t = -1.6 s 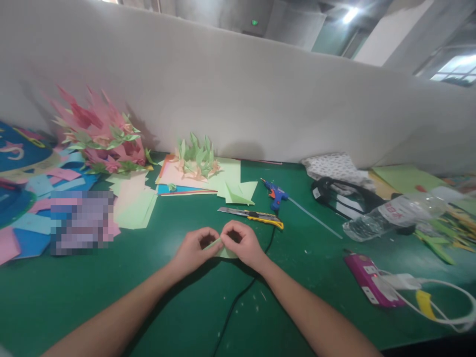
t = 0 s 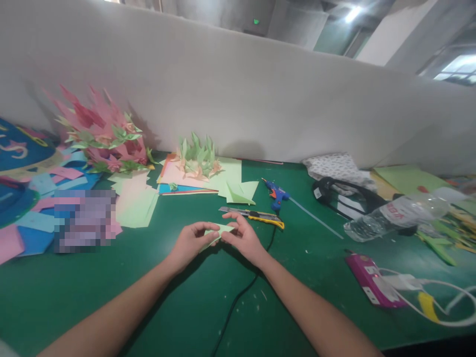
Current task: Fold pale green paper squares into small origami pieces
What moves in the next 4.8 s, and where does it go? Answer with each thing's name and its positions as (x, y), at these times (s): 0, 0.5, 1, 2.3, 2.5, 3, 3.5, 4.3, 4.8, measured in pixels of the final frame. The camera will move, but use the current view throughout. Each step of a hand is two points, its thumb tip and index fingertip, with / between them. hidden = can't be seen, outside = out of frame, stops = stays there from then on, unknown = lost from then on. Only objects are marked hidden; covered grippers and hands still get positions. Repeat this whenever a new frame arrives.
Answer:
pale green folded paper: (221, 232) (218, 232) (217, 239) (225, 242) (224, 245) (220, 227) (218, 232) (220, 234) (214, 238)
left hand: (220, 232)/(219, 229) (219, 232)/(219, 223) (221, 241)/(220, 236) (221, 235)/(218, 232) (225, 240)/(221, 239) (215, 225)/(216, 223) (218, 229)/(218, 227) (218, 232)/(221, 229) (219, 230)/(217, 228)
right hand: (223, 232)/(224, 218) (230, 228)/(227, 221) (222, 233)/(223, 235) (227, 228)/(227, 231) (223, 233)/(222, 235) (225, 231)/(227, 219) (227, 229)/(227, 223) (230, 232)/(226, 231) (227, 233)/(221, 232)

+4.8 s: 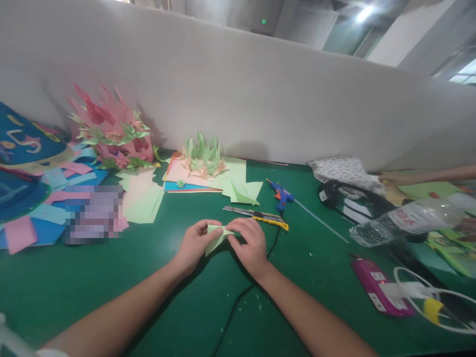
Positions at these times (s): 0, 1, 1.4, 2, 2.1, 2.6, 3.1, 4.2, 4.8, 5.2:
left hand: (223, 228)/(221, 226) (220, 227)/(220, 223) (222, 232)/(220, 223) (224, 234)/(221, 221) (225, 234)/(221, 221) (224, 235)/(221, 219) (225, 236)/(223, 223) (223, 231)/(219, 217) (221, 230)/(219, 217) (222, 233)/(220, 221)
right hand: (231, 232)/(225, 230) (224, 234)/(218, 228) (223, 235)/(218, 229) (225, 236)/(218, 231) (225, 236)/(218, 231) (226, 235)/(219, 231) (227, 233)/(223, 232) (227, 235)/(214, 226) (230, 236)/(214, 228) (230, 229)/(225, 221)

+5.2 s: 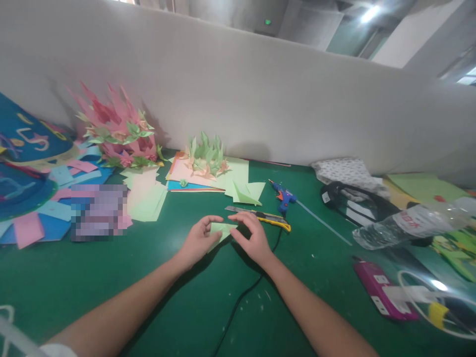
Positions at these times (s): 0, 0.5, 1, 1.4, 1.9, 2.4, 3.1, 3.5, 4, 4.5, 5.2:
pale green folded paper: (222, 232) (223, 238) (221, 241) (225, 245) (227, 239) (219, 226) stops
left hand: (225, 232)/(222, 221) (226, 239)/(221, 226) (225, 231)/(217, 223) (228, 236)/(223, 229) (227, 232)/(222, 229) (220, 222)/(216, 223) (215, 221)/(214, 217) (221, 226)/(218, 220) (221, 226)/(217, 219) (222, 228)/(219, 220) (227, 236)/(225, 223)
right hand: (233, 229)/(228, 221) (230, 233)/(231, 237) (230, 229)/(229, 233) (229, 232)/(230, 239) (229, 231)/(232, 237) (228, 234)/(228, 225) (229, 233)/(230, 230) (230, 233)/(232, 234) (231, 233)/(232, 234) (227, 235)/(226, 235) (227, 233)/(227, 236)

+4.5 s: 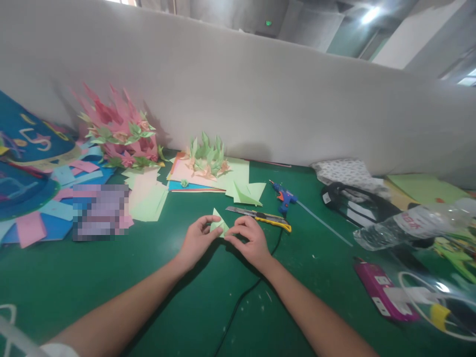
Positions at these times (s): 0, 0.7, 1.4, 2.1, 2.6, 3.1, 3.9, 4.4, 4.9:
pale green folded paper: (220, 225) (222, 227) (221, 227) (220, 228) (221, 227) (222, 227) (224, 231) (226, 233) (227, 229)
left hand: (223, 228)/(220, 220) (228, 236)/(226, 223) (227, 234)/(222, 220) (227, 236)/(225, 223) (226, 236)/(225, 223) (226, 235)/(227, 225) (226, 233)/(226, 228) (227, 236)/(225, 223) (232, 238)/(222, 223)
right hand: (228, 235)/(226, 236) (228, 233)/(227, 237) (226, 235)/(229, 235) (226, 233)/(228, 238) (227, 234)/(230, 232) (229, 230)/(231, 234) (229, 232)/(230, 234) (230, 229)/(233, 236) (233, 227)/(236, 235)

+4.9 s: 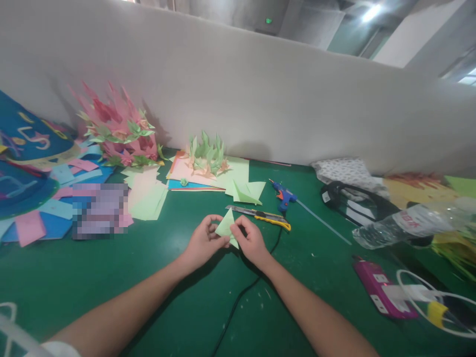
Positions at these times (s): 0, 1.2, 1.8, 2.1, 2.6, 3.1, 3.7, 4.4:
left hand: (232, 237)/(222, 222) (227, 230)/(226, 225) (228, 231)/(224, 225) (229, 232)/(227, 229) (223, 228)/(226, 225) (223, 226)/(220, 213) (223, 226)/(223, 223) (226, 229)/(227, 226)
right hand: (233, 226)/(235, 234) (230, 229)/(235, 239) (225, 239)/(227, 247) (227, 237)/(234, 247) (237, 226)/(229, 225) (235, 231)/(226, 221) (236, 225)/(232, 220) (234, 230)/(230, 231)

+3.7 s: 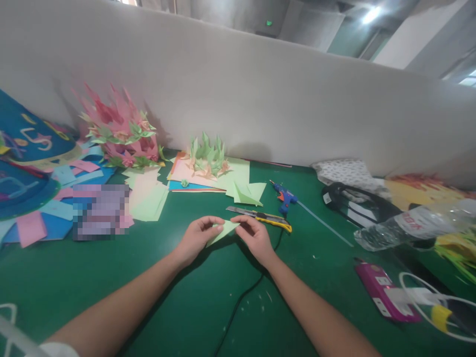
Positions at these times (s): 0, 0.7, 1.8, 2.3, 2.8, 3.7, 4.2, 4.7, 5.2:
pale green folded paper: (225, 230) (223, 237) (221, 241) (219, 236) (218, 233) (224, 235) (223, 241) (224, 240) (227, 239)
left hand: (224, 227)/(223, 224) (227, 230)/(228, 228) (224, 226)/(226, 227) (225, 229)/(224, 221) (223, 226)/(222, 221) (226, 229)/(226, 225) (229, 236)/(227, 231) (227, 230)/(223, 225) (228, 229)/(228, 226)
right hand: (237, 227)/(232, 221) (235, 232)/(231, 232) (232, 235)/(221, 228) (232, 233)/(220, 223) (233, 231)/(223, 218) (231, 228)/(230, 228) (230, 231)/(234, 237) (231, 229)/(233, 232) (234, 226)/(233, 231)

